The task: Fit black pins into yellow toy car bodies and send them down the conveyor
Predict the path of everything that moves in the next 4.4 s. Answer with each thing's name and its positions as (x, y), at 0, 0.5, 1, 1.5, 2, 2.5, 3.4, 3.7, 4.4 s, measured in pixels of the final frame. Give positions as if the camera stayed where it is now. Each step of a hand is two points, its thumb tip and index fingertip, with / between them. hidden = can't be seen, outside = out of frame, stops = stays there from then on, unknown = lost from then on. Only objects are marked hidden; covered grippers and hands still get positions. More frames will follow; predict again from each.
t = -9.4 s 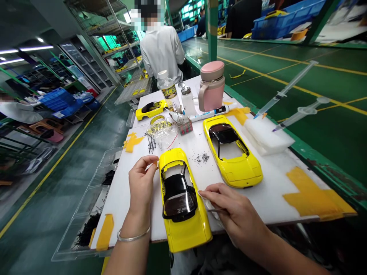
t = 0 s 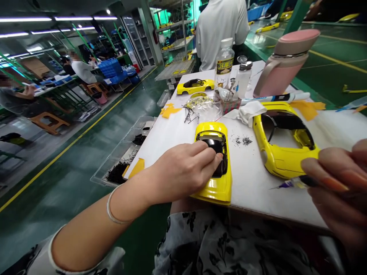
metal tweezers: hidden outside (353, 196) (263, 187) (254, 179) (284, 172) (327, 149) (323, 161) (345, 142)
syringe with purple needle: hidden (310, 176) (279, 181) (213, 175) (215, 169) (217, 163) (253, 165) (246, 172) (285, 131)
thin black pin: hidden (196, 137) (203, 133) (187, 120) (187, 119) (169, 115) stops
left hand: (213, 170)/(218, 161) (198, 166)/(210, 147) (202, 162)/(216, 145) (185, 123)/(186, 121) (184, 125)/(187, 123) (178, 123)/(179, 120) (174, 122)/(162, 113) (175, 121)/(166, 116) (176, 122)/(169, 117)

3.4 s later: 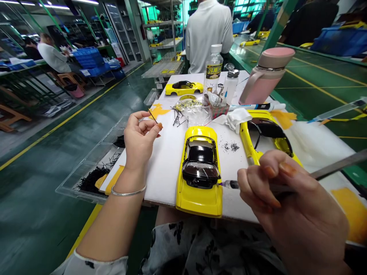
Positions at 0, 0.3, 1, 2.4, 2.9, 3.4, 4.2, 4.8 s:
metal tweezers: (327, 171) (325, 185) (338, 161) outside outside (334, 161) (237, 204) (230, 205)
syringe with purple needle: (252, 186) (241, 188) (296, 158) outside hidden (354, 144) stops
thin black pin: (153, 117) (153, 117) (154, 118) (154, 117) (154, 117) (218, 224) (210, 185) hidden
left hand: (162, 126)/(149, 116) (163, 126)/(153, 119) (164, 126)/(156, 121) (164, 126)/(157, 122) (162, 125)/(156, 120) (192, 221)/(207, 217) (167, 170)/(167, 164) (182, 170)/(175, 151)
right hand: (282, 157)/(270, 179) (270, 183)/(253, 206) (348, 123)/(322, 154) outside outside unknown

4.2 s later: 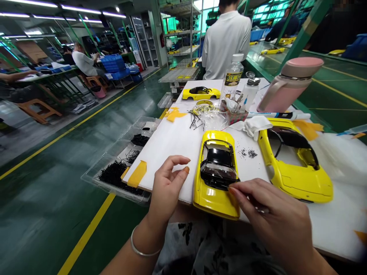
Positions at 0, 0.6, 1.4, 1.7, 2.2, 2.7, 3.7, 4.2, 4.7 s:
metal tweezers: (258, 207) (250, 208) (250, 212) (248, 214) (265, 231) (256, 220) (333, 208) (280, 149) (278, 147)
left hand: (187, 168)/(188, 162) (202, 169)/(194, 151) (203, 171)/(193, 148) (207, 175)/(194, 143) (209, 177)/(199, 143) (210, 176)/(198, 143) (213, 173)/(201, 144) (207, 171)/(197, 149) (205, 169)/(198, 152)
right hand: (236, 187)/(232, 192) (233, 186)/(231, 191) (230, 187)/(230, 188) (232, 187)/(229, 187) (240, 195)/(234, 186) (241, 195)/(230, 189) (295, 193)/(276, 202) (251, 154)/(251, 154) (251, 151)/(252, 154)

